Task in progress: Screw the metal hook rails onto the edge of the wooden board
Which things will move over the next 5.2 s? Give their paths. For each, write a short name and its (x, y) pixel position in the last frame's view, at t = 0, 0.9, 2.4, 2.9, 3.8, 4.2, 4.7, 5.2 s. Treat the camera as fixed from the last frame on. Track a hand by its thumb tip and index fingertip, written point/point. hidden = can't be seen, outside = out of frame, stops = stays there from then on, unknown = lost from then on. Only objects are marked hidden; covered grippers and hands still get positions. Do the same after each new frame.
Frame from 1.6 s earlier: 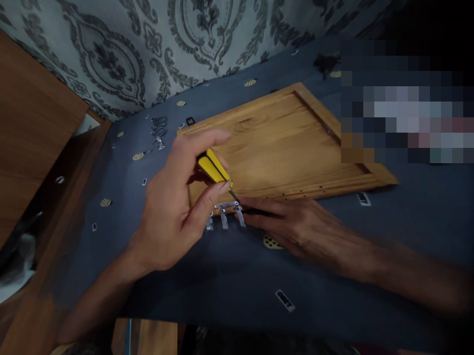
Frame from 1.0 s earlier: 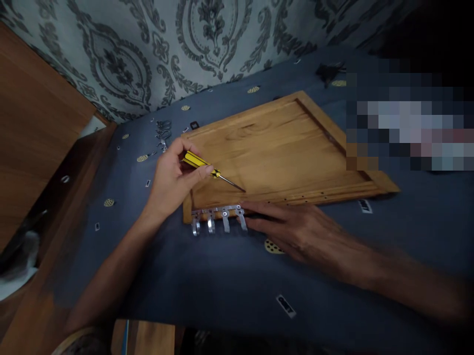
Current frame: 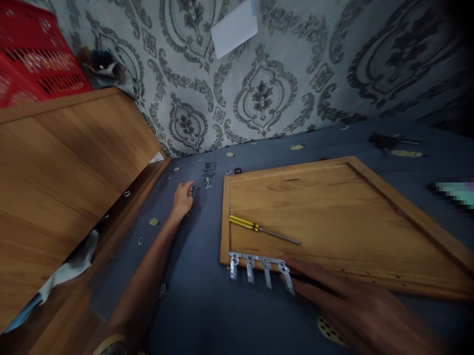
right hand: (326, 295)/(281, 283) (330, 293)/(281, 286) (327, 294)/(281, 286) (323, 297)/(287, 290) (336, 304)/(288, 289) (333, 308)/(285, 287) (326, 303)/(288, 288) (328, 305)/(288, 289)

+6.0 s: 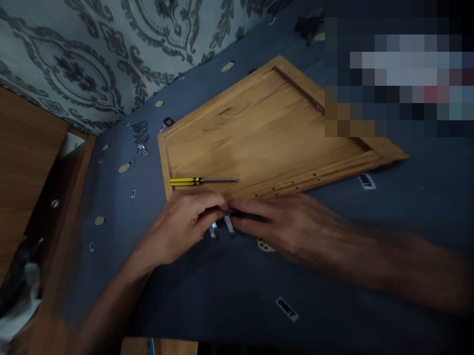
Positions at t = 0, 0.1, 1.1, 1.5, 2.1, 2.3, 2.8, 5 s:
yellow and black screwdriver: (193, 180) (193, 180) (194, 181) (179, 173) (156, 184) (160, 185) (170, 182) hidden
left hand: (224, 207)/(227, 218) (224, 207)/(226, 218) (181, 185)/(191, 179) (174, 175)/(175, 170) (151, 177)/(152, 146) (159, 178)/(159, 148) (169, 178)/(166, 152) unknown
right hand: (260, 223)/(231, 227) (258, 223)/(232, 227) (267, 219)/(231, 227) (265, 219)/(230, 227) (260, 219)/(228, 226) (262, 219)/(228, 228) (263, 220)/(230, 228) (255, 231)/(225, 229)

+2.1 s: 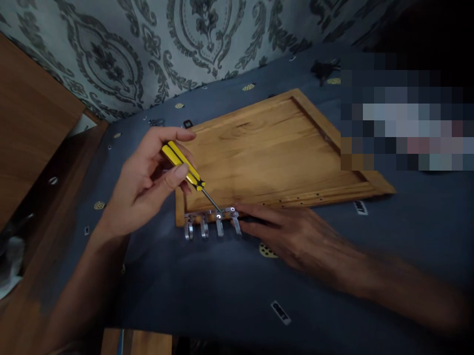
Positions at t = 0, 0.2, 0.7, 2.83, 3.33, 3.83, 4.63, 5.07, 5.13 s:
yellow and black screwdriver: (190, 175) (195, 176) (201, 176) hidden (215, 185) (219, 187) (223, 188) stops
left hand: (190, 168)/(195, 141) (197, 169)/(202, 144) (202, 171)/(203, 149) unknown
right hand: (266, 226)/(234, 229) (267, 227)/(234, 230) (267, 227)/(235, 230) (258, 237)/(231, 230) (270, 229)/(229, 224) (274, 230)/(232, 224) (265, 229)/(230, 222) stops

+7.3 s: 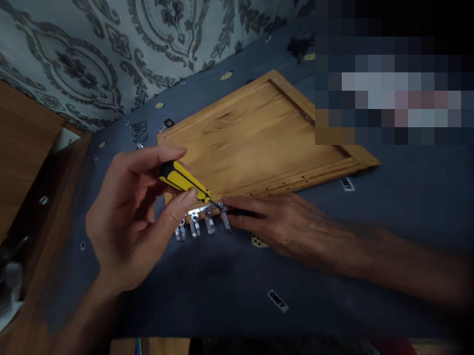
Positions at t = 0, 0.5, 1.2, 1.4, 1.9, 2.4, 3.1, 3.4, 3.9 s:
yellow and black screwdriver: (190, 183) (191, 184) (192, 187) (195, 189) (196, 195) (198, 204) (189, 207) (183, 215) (188, 217)
left hand: (192, 192)/(186, 143) (193, 193)/(183, 147) (198, 195)/(185, 150) (199, 196)/(190, 152) (201, 204)/(204, 161) (211, 208)/(218, 167) (204, 213)/(187, 175) (199, 223)/(177, 185) (200, 220)/(180, 187)
right hand: (264, 221)/(221, 220) (262, 221)/(220, 220) (258, 222)/(221, 220) (260, 220)/(221, 220) (257, 220)/(223, 221) (249, 218)/(223, 222) (247, 217)/(222, 224) stops

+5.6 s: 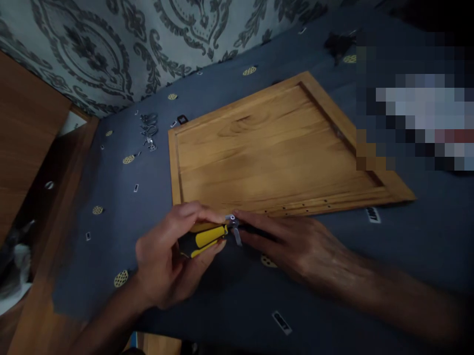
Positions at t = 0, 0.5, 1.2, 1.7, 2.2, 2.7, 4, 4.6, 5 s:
yellow and black screwdriver: (209, 239) (216, 231) (192, 225) (210, 229) (207, 243) (192, 228) (225, 222) (221, 217) (220, 219)
left hand: (222, 238)/(224, 201) (224, 240)/(214, 202) (207, 233)/(180, 191) (218, 231)/(213, 209) (227, 240)/(218, 221) (204, 229)/(183, 201) (229, 223)/(244, 188) (226, 224)/(226, 188) (212, 217)/(237, 196)
right hand: (259, 233)/(236, 233) (265, 232)/(234, 232) (268, 235)/(235, 235) (269, 235)/(231, 232) (266, 233)/(234, 235) (272, 235)/(235, 235) (270, 235)/(232, 233) stops

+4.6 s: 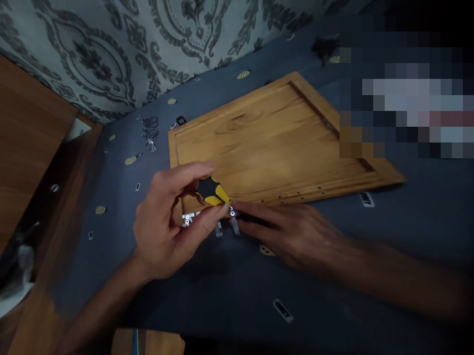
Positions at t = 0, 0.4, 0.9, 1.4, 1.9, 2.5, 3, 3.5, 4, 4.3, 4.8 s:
yellow and black screwdriver: (215, 193) (213, 193) (205, 188) (193, 186) (202, 190) (201, 194) (205, 189) (198, 188) (202, 190) (204, 190) (211, 195)
left hand: (221, 205)/(216, 159) (208, 197)/(225, 161) (212, 199)/(216, 151) (203, 197)/(189, 141) (211, 199)/(202, 155) (221, 200)/(209, 163) (208, 200)/(212, 150) (205, 198)/(202, 145) (211, 200)/(206, 155) (213, 200)/(216, 155) (209, 208)/(231, 165)

